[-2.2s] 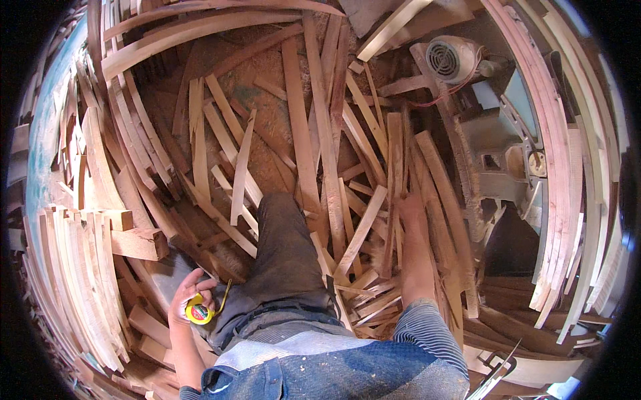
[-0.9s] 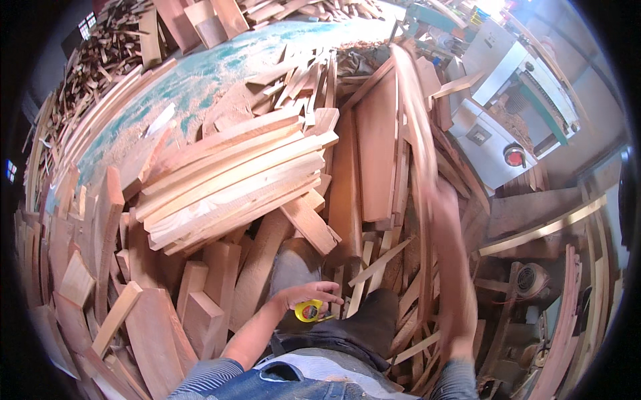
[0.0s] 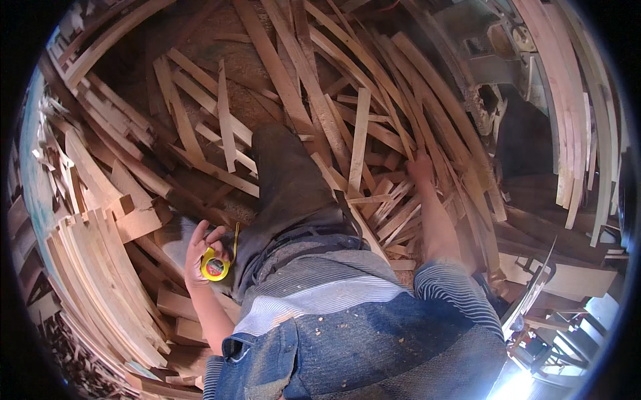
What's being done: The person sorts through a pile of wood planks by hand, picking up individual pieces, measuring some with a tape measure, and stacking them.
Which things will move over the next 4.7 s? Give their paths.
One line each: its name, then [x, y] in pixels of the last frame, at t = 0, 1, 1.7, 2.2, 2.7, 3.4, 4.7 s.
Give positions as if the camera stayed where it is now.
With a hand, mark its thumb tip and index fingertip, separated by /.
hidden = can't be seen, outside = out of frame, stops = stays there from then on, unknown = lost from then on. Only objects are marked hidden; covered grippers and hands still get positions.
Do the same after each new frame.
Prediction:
yellow tape measure: [213, 266] [217, 269] [228, 243] [224, 255] [214, 267] [212, 265] [208, 263]
short pale curved plank: [359, 140] [318, 49] [75, 310] [101, 310] [92, 297] stops
bunch of thin wood strips: [376, 85] [376, 85] [376, 85] [376, 85] [376, 85] [376, 85] [400, 92]
long narrow brown plank: [311, 85] [311, 85] [311, 85] [311, 85] [311, 85] [300, 53] [308, 71]
left hand: [202, 244]/[207, 220] [205, 246]/[209, 222] [210, 231]/[214, 199] [209, 239]/[215, 214] [202, 249]/[203, 221] [201, 244]/[204, 221] [196, 241]/[201, 221]
right hand: [408, 159]/[416, 152] [323, 56]/[328, 50] [91, 269]/[69, 268] [99, 294]/[91, 309] [286, 92]/[283, 82] [327, 145]/[348, 139] [408, 141]/[426, 131]

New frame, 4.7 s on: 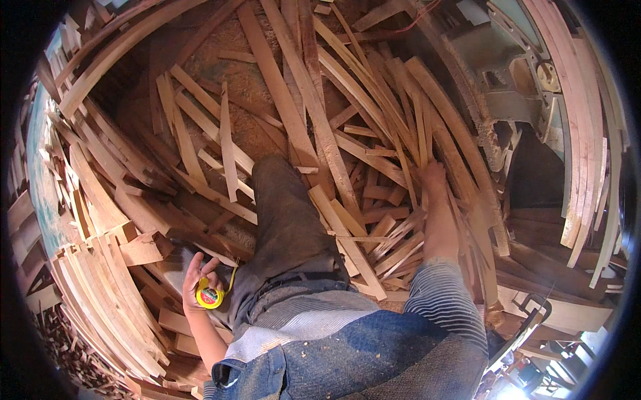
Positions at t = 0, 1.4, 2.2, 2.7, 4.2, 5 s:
yellow tape measure: [208, 295] [215, 298] [221, 291] [221, 288] [208, 294] [212, 298]
bunch of thin wood strips: [406, 115] [436, 127] hidden [33, 114] hidden hidden
left hand: [196, 275]/[201, 255] [206, 281]/[207, 256] [209, 282]/[209, 246] [205, 278]/[207, 244] [195, 273]/[199, 250] [200, 279]/[203, 255]
right hand: [411, 167]/[431, 156] [450, 203]/[467, 196] [433, 125]/[435, 70] unknown

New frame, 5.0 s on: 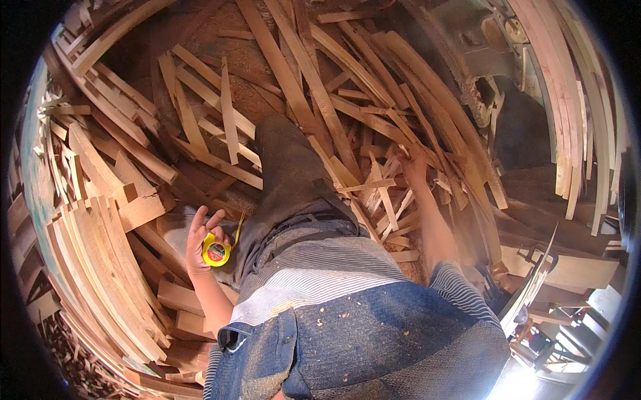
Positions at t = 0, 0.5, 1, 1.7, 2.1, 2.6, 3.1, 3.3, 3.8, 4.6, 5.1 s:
reddish wood strip: [423, 122] [424, 121] [401, 21] [275, 57] [267, 69] [253, 62] [234, 62] [244, 54] [242, 54] [220, 73] [226, 60]
pointed pale wood strip: [228, 112] [228, 112] [228, 112] [228, 112] [228, 112] [228, 112] [228, 112] [228, 112] [228, 112] [227, 91] [228, 77]
right hand: [403, 155]/[407, 145] [426, 153]/[431, 151] outside [310, 79]/[321, 59] [313, 106]/[319, 95] [288, 101]/[294, 96] [257, 101]/[266, 89] [275, 95]/[282, 83] [274, 93]/[281, 86] [246, 132]/[256, 119] [243, 116]/[235, 92]

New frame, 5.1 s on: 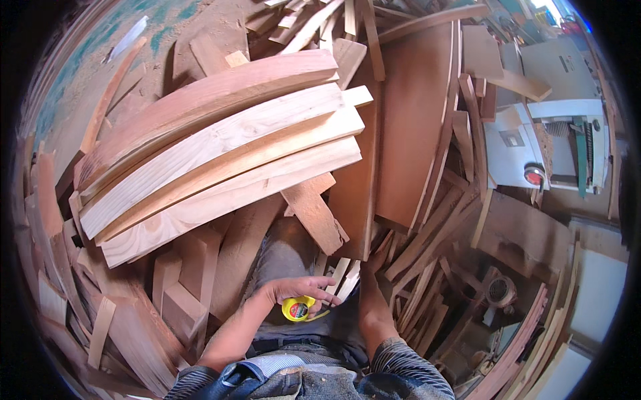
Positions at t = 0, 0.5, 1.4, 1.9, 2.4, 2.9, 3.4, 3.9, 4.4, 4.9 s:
yellow tape measure: [297, 308] [290, 306] [287, 304] [295, 304] [277, 299] [286, 295] [306, 296] [318, 295] [307, 279] [328, 289]
reddish wood strip: [408, 211] [429, 225] [475, 258] hidden hidden hidden hidden hidden hidden hidden
pointed pale wood strip: [405, 230] [426, 240] [471, 264] hidden hidden hidden hidden hidden hidden hidden
long yellowish curved plank: [409, 358] [409, 358] [409, 358] [409, 358] [409, 358] [409, 358] [409, 358] [405, 355] [401, 352] [401, 320]
left hand: [326, 298]/[340, 289] [314, 294]/[333, 287] [313, 293]/[329, 285] [319, 293]/[333, 283] [297, 276]/[317, 278] [311, 268]/[324, 270] [328, 277]/[340, 266] [342, 277]/[352, 258] [338, 260]/[343, 226] [346, 280]/[358, 247]
right hand: [369, 245]/[390, 235] [388, 259]/[396, 261] [420, 278]/[435, 269] [518, 121]/[516, 117] [480, 358]/[482, 358] [349, 370]/[351, 370] [389, 364]/[392, 366] [405, 356]/[409, 357] [404, 355]/[409, 356] [404, 317]/[421, 313]

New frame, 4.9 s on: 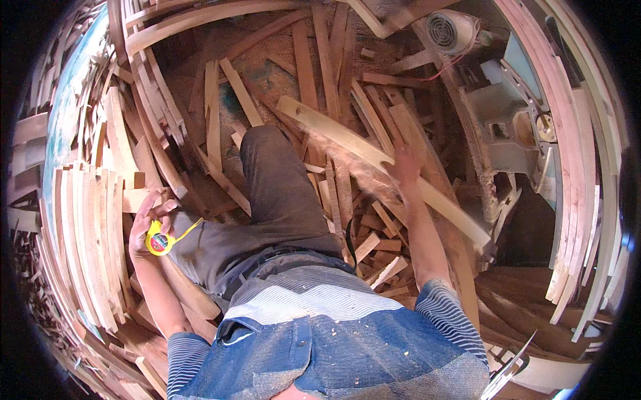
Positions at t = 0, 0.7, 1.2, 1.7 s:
yellow tape measure: [158, 241] [151, 236] [159, 228] [157, 240]
long yellowish curved plank: [389, 167] [409, 187] [586, 134] [580, 123]
left hand: [145, 226]/[156, 192] [138, 213]/[143, 186] [149, 208]/[156, 178] [146, 217]/[154, 186]
right hand: [381, 163]/[394, 141] [399, 195]/[414, 186] [576, 184]/[591, 179] [580, 150]/[591, 146]

